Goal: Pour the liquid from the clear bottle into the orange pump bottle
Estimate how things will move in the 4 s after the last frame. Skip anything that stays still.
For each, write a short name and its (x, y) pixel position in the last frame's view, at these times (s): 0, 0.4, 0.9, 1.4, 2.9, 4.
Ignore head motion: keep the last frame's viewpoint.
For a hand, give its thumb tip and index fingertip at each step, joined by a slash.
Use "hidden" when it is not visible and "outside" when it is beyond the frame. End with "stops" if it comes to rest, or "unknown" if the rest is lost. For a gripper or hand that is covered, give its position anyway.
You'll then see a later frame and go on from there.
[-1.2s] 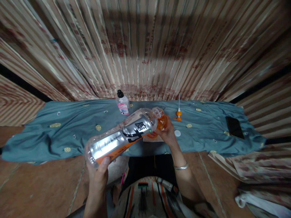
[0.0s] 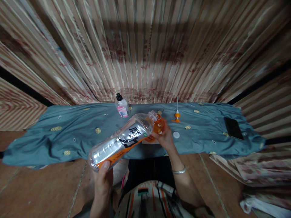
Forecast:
left hand: (107, 158)/(105, 146) (105, 157)/(101, 146) (105, 156)/(98, 141) (104, 156)/(95, 140) (103, 157)/(96, 145) (103, 158)/(93, 146)
right hand: (146, 131)/(155, 119) (146, 131)/(154, 119) (146, 133)/(154, 118) (171, 121)/(158, 114) unknown

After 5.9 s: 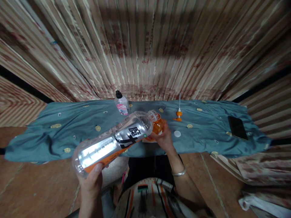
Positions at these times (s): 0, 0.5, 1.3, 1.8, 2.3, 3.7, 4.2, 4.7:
left hand: (101, 158)/(92, 142) (99, 158)/(85, 143) (101, 158)/(91, 142) (102, 161)/(88, 141) (103, 160)/(89, 139) unknown

